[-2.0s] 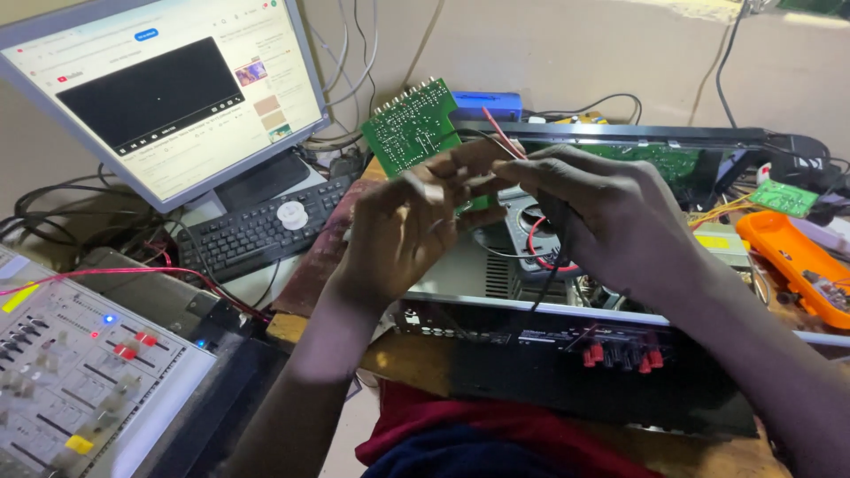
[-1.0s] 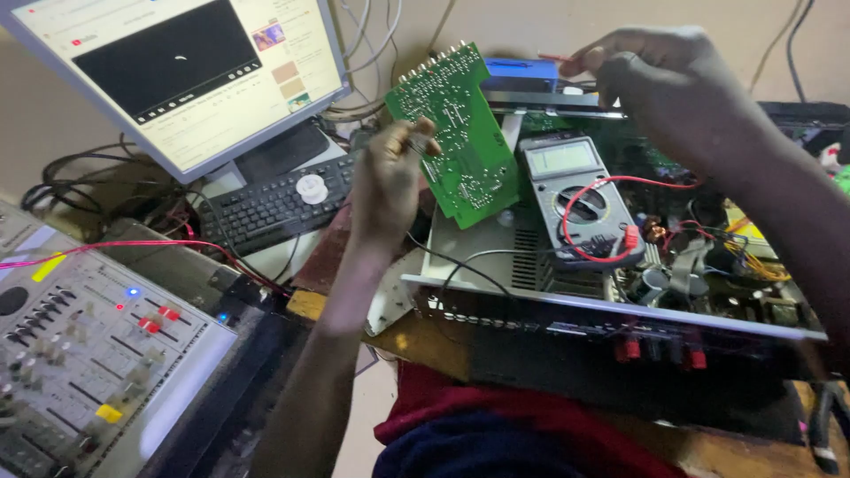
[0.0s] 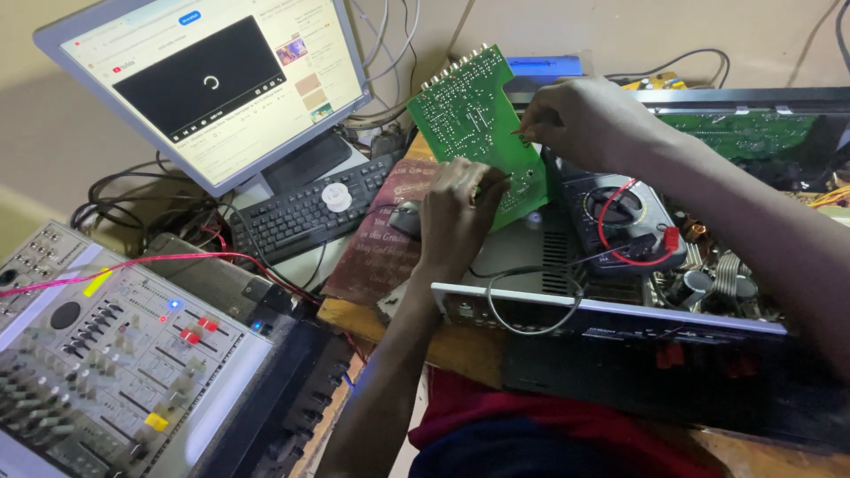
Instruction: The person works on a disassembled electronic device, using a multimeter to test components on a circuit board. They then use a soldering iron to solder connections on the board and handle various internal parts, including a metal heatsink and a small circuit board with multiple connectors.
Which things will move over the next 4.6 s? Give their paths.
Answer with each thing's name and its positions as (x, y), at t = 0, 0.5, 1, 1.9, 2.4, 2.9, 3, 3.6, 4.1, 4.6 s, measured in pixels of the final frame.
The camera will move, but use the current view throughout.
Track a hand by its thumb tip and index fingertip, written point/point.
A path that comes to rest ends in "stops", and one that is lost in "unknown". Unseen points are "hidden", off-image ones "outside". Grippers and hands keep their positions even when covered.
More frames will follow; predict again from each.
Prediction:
red multimeter probe lead: (523, 131) (519, 138) (504, 139) (503, 140) (485, 88) stops
right hand: (529, 132)/(528, 131) (526, 139)/(521, 138) (513, 143)/(512, 139) (513, 145)/(519, 140) (490, 91)/(487, 92) (487, 93)/(480, 91) stops

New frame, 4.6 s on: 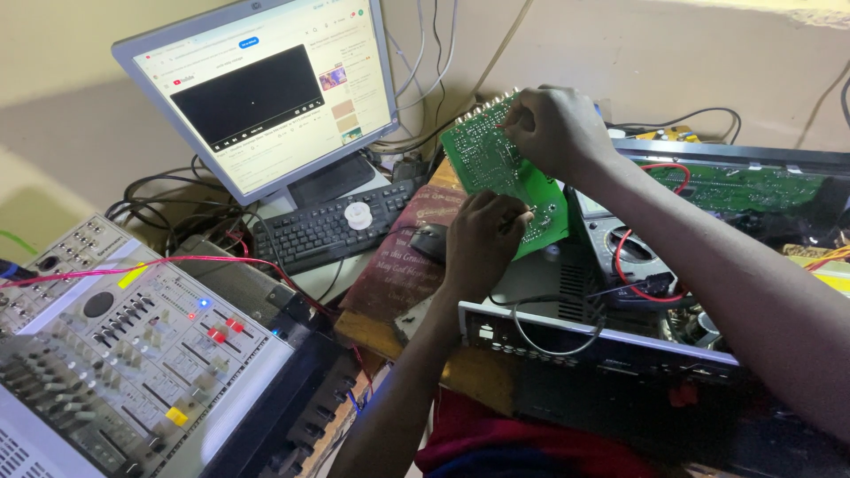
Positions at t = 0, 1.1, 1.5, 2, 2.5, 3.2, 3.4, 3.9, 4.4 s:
red multimeter probe lead: (509, 127) (508, 128) (512, 129) (529, 170) (526, 174) stops
right hand: (512, 128)/(508, 126) (514, 131)/(509, 126) (519, 129)/(514, 130) (529, 174)/(535, 165) (528, 177)/(535, 171) (525, 179)/(532, 169) (528, 180)/(533, 170) stops

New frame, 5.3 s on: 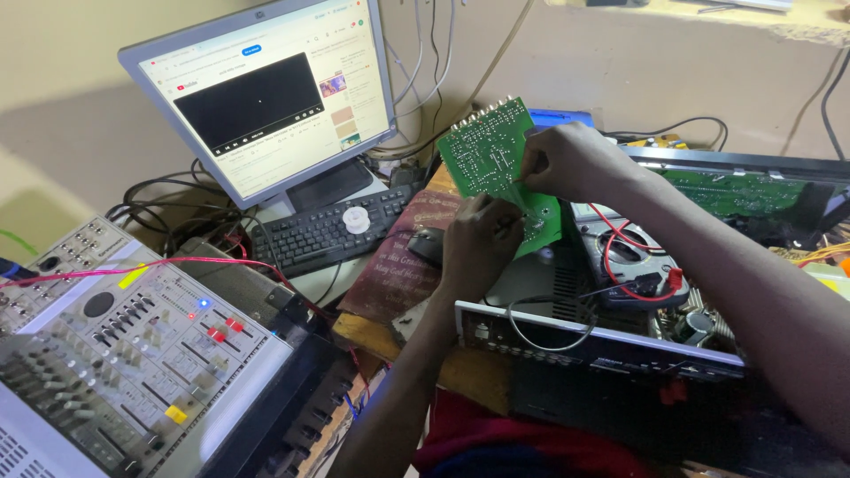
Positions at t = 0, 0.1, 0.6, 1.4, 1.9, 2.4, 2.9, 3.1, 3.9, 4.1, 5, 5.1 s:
green circuit board with RCA jacks: (498, 174) (498, 174) (498, 174) (498, 174) (511, 185) (505, 181) (525, 211) (518, 215) (488, 213) (492, 204) (522, 193) (526, 196)
red multimeter probe lead: (519, 182) (519, 181) (533, 138) (516, 161) (572, 128) (593, 117) (619, 195) (602, 195) (559, 226) (572, 214) (633, 162) (626, 158)
black multimeter probe lead: (507, 226) (507, 225) (481, 217) (497, 181) (557, 137) (574, 127) (565, 215) (542, 215) (499, 268) (507, 256) (561, 186) (550, 179)
left hand: (520, 222)/(517, 217) (519, 222)/(517, 217) (504, 216)/(501, 204) (490, 166)/(487, 162) (491, 195)/(452, 174) (497, 202)/(449, 156) (490, 231)/(473, 199) (484, 235)/(474, 197) (445, 211)/(461, 171) (473, 207)/(465, 201) (483, 148)/(495, 134) (486, 148)/(498, 133)
right hand: (524, 184)/(525, 178) (524, 184)/(525, 178) (532, 152)/(540, 142) (490, 192)/(484, 180) (555, 157)/(564, 152) (571, 147)/(564, 140) (571, 230)/(571, 237) (552, 230)/(544, 236) (516, 276)/(512, 279) (524, 265)/(520, 265) (560, 201)/(557, 197) (557, 194)/(555, 188)

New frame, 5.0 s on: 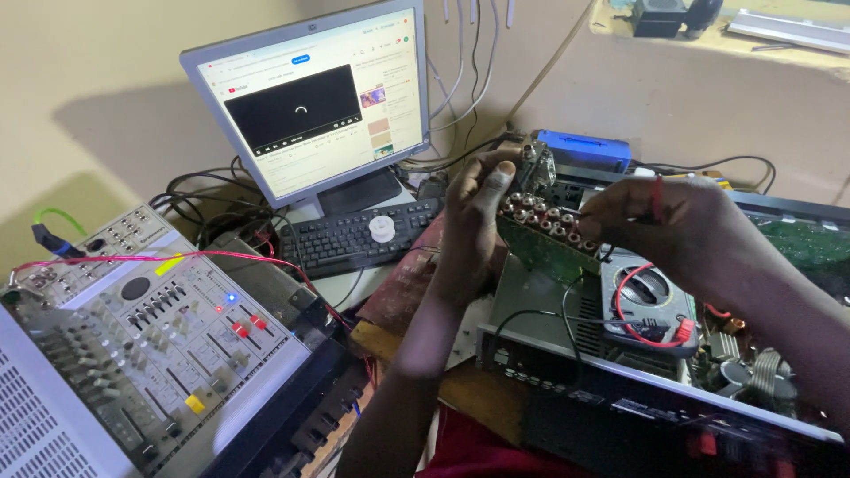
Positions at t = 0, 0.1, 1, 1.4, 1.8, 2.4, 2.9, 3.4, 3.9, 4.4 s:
green circuit board with RCA jacks: (542, 219) (546, 223) (536, 236) (538, 241) (540, 241) (543, 236) (540, 236) (541, 238) (542, 229) (532, 241)
red multimeter probe lead: (657, 199) (651, 194) (565, 130) (554, 137) (542, 165) (596, 231) (548, 163) (551, 162) (612, 220) (572, 197)
black multimeter probe lead: (582, 216) (571, 208) (525, 182) (522, 191) (515, 185) (516, 185) (531, 186) (534, 186) (554, 189) (545, 199)
left hand: (506, 172)/(520, 158) (509, 172)/(523, 158) (498, 177)/(503, 180) (498, 177)/(508, 175) (503, 174)/(509, 174) (507, 175)/(511, 173) (521, 193)/(508, 181) (523, 199)/(510, 184) (510, 197)/(506, 183) (501, 187)/(493, 201)
right hand: (580, 231)/(577, 227) (577, 224)/(576, 217) (537, 164)/(543, 175) (531, 166)/(541, 176) (537, 172)/(541, 186) (521, 178)/(531, 185) (530, 173)/(549, 178) (527, 179)/(539, 171) (556, 140)/(557, 127) (558, 207)/(555, 206)

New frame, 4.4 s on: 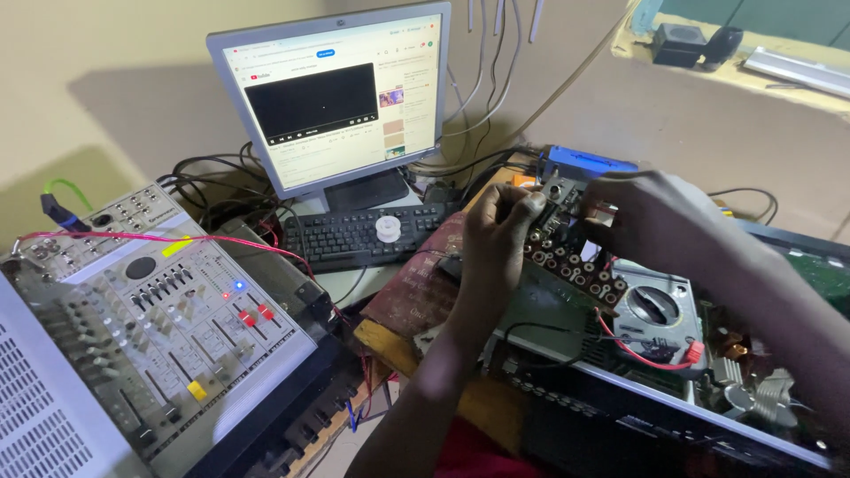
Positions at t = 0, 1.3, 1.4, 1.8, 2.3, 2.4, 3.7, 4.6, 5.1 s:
green circuit board with RCA jacks: (564, 252) (565, 271) (567, 271) (573, 255) (578, 268) (578, 269) (580, 263) (583, 254) (578, 252)
red multimeter probe lead: (600, 212) (585, 184) (587, 184) (630, 177) (639, 204) (639, 207) (592, 203) (639, 191) (626, 227)
black multimeter probe lead: (574, 212) (548, 209) (546, 208) (577, 197) (580, 215) (580, 217) (566, 211) (599, 206) (617, 262)
left hand: (536, 198)/(526, 210) (522, 214)/(526, 212) (518, 212)/(525, 210) (533, 232)/(539, 199) (550, 237)/(546, 209) (552, 238)/(548, 211) (543, 231)/(538, 216) (545, 226)/(543, 205) (574, 206)/(575, 186)
right hand: (586, 221)/(583, 220) (560, 210)/(558, 215) (557, 209)/(556, 216) (578, 206)/(575, 204) (590, 220)/(592, 222) (587, 226)/(587, 224) (577, 223)/(574, 212) (596, 224)/(622, 202) (616, 240)/(626, 249)

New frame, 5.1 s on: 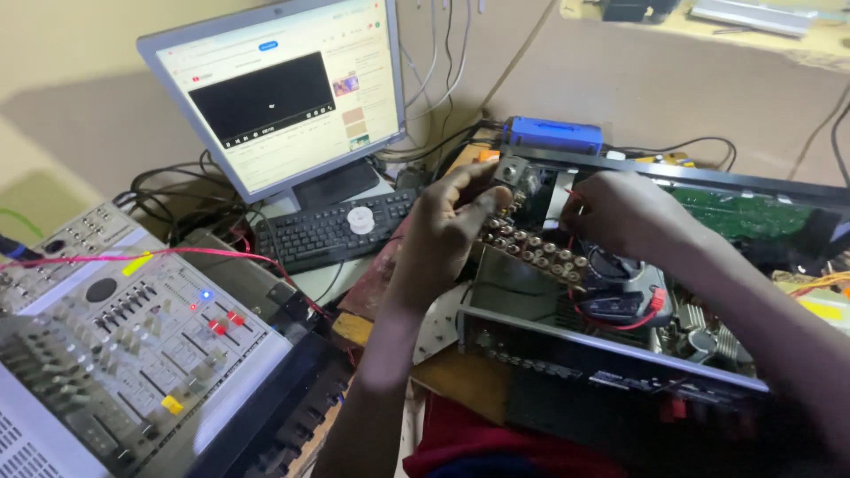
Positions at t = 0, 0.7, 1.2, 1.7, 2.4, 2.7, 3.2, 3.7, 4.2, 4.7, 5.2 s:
green circuit board with RCA jacks: (529, 234) (594, 258) stops
red multimeter probe lead: (576, 202) (831, 209) (741, 204) (769, 143) (650, 206) (610, 226) (610, 224) (609, 225) (612, 226) (634, 202) (653, 255)
black multimeter probe lead: (571, 239) (727, 233) (607, 218) (528, 249) (560, 252) (543, 233) (545, 223) (547, 224) (550, 224) (533, 224) (523, 231)
left hand: (506, 192)/(510, 170) (564, 255)/(573, 211) (580, 243)/(580, 221) (507, 215)/(564, 231) (559, 260)/(587, 208) (573, 249)/(560, 201) (571, 233)/(548, 212) (570, 230)/(547, 213) (574, 228)/(551, 214) (560, 219)/(539, 208) (550, 220)/(548, 215)
right hand: (567, 216)/(579, 224) (725, 247)/(709, 221) (645, 210)/(657, 216) (740, 177)/(747, 183) (615, 222)/(609, 217) (614, 211)/(607, 223) (617, 208)/(612, 226) (611, 209)/(611, 226) (613, 213)/(615, 226) (651, 190)/(641, 195) (618, 226)/(665, 258)

